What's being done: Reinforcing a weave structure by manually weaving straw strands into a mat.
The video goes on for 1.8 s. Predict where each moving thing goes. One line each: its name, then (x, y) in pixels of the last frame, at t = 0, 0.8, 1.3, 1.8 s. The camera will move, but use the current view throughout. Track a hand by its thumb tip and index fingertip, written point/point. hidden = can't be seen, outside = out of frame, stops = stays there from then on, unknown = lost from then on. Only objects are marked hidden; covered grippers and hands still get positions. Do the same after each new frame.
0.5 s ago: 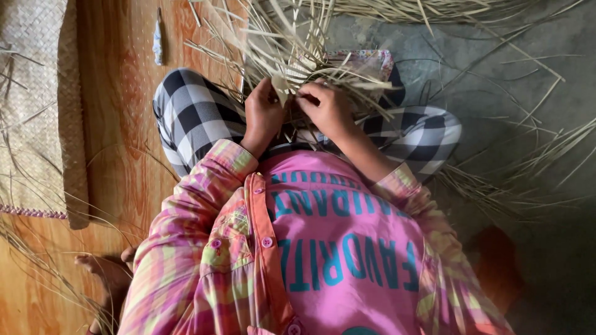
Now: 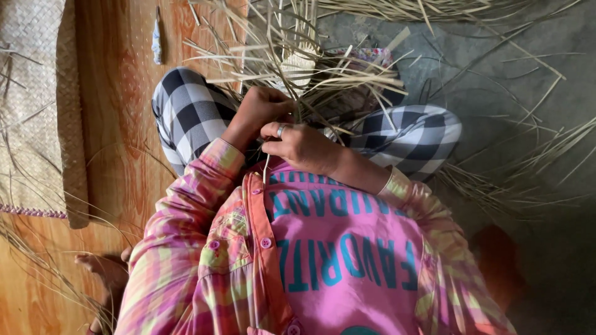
right hand: (270, 146)/(265, 151) (306, 103)/(303, 105) (312, 100)/(315, 96) (304, 102)/(302, 98)

